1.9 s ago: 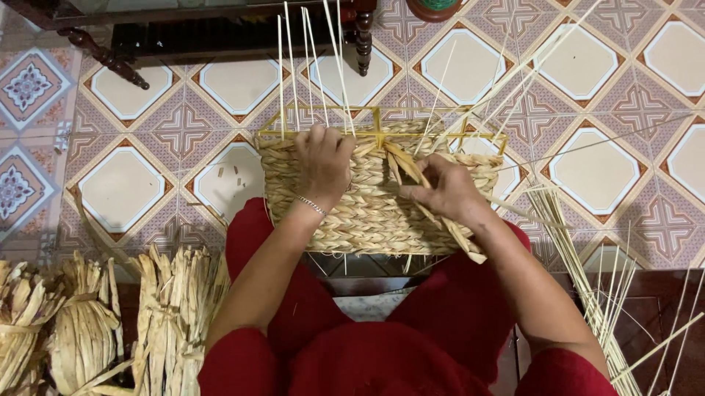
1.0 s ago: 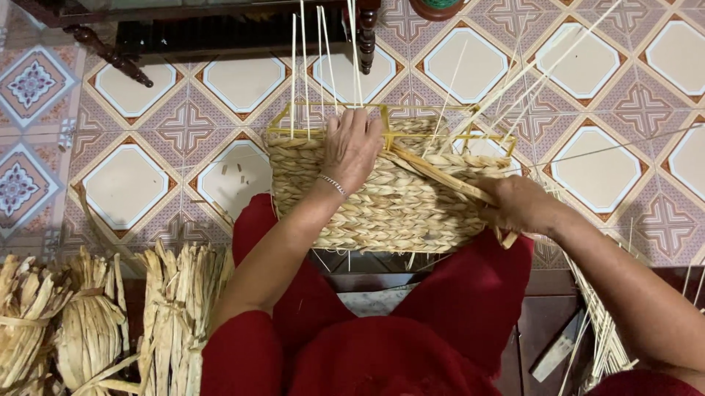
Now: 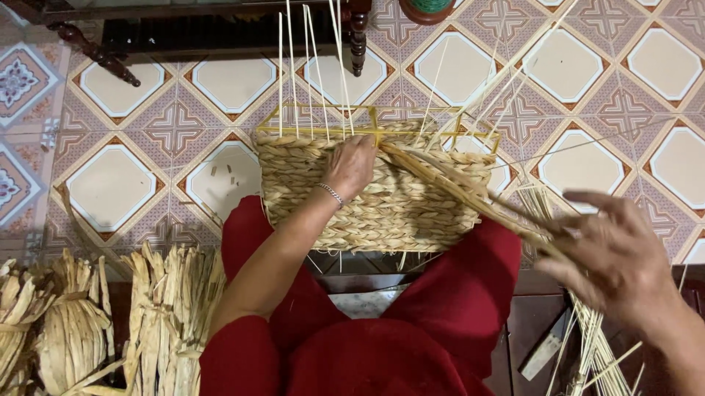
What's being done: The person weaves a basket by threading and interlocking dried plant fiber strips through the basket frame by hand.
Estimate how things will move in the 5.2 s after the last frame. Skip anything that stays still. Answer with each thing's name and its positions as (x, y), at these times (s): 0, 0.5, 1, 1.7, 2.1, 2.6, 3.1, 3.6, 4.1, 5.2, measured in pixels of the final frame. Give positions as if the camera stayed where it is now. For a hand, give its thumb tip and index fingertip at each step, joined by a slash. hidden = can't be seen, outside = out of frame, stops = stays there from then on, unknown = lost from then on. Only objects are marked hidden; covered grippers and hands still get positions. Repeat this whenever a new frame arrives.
bunch of dried fiber weaving strips: (463, 194) (469, 197) (458, 183) (463, 159) (443, 183) (448, 176) (447, 179) (455, 170) (470, 147) (463, 178)
left hand: (368, 151)/(370, 147) (387, 140)/(373, 152) (400, 142)/(393, 149) (387, 168)/(392, 162) (392, 149)/(389, 147) (378, 143)/(375, 149) (385, 133)/(386, 136) (393, 137)/(388, 99) (401, 165)/(421, 140) (398, 134)/(395, 127)
right hand: (541, 260)/(547, 243) (604, 301)/(592, 291) (463, 202)/(464, 192) (422, 152)/(434, 145) (434, 147)/(437, 144) (406, 150)/(427, 152) (414, 175)/(424, 170) (437, 169)/(446, 162) (456, 141)/(465, 143) (426, 157)/(442, 149)

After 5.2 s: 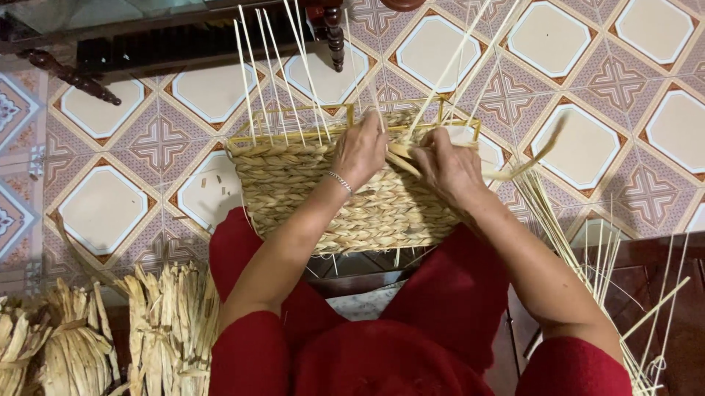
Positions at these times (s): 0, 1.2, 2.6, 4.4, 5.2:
bunch of dried fiber weaving strips: (452, 172) (452, 154) (471, 169) (484, 176) (487, 179)
long dried fiber strip: hidden hidden hidden outside (539, 165)
left hand: (381, 133)/(378, 126) (396, 145)/(401, 138) (205, 256)/(202, 249) (408, 141)/(406, 131) (409, 144)/(402, 145)
right hand: (411, 154)/(427, 144) (431, 146)/(443, 141) (486, 177)/(505, 161) (666, 117)/(692, 109) (422, 151)/(435, 147)

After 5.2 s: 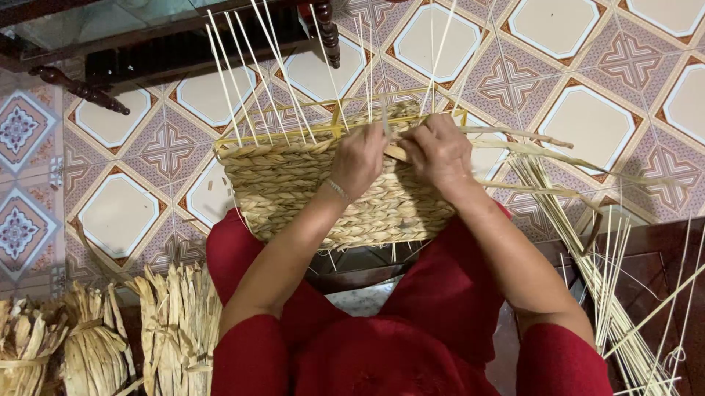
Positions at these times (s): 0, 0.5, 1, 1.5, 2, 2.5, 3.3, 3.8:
bunch of dried fiber weaving strips: (468, 165) (474, 155) (471, 188) (466, 181) (467, 174) (473, 152) (484, 192) (464, 183)
long dried fiber strip: (518, 147) (536, 161) (516, 109) (510, 129) (513, 170) (565, 191) (573, 157) (540, 163)
left hand: (390, 133)/(384, 135) (380, 133)/(399, 118) (421, 164)/(408, 152) (403, 145)/(398, 144) (403, 116)/(405, 66) (417, 125)/(427, 124) (429, 140)/(432, 127) (418, 124)/(417, 131)
right hand: (401, 140)/(412, 134) (454, 164)/(457, 151) (457, 112)/(472, 111) (426, 140)/(455, 134) (440, 167)/(454, 149) (474, 156)/(475, 144) (473, 131)/(479, 125) (448, 127)/(471, 129)

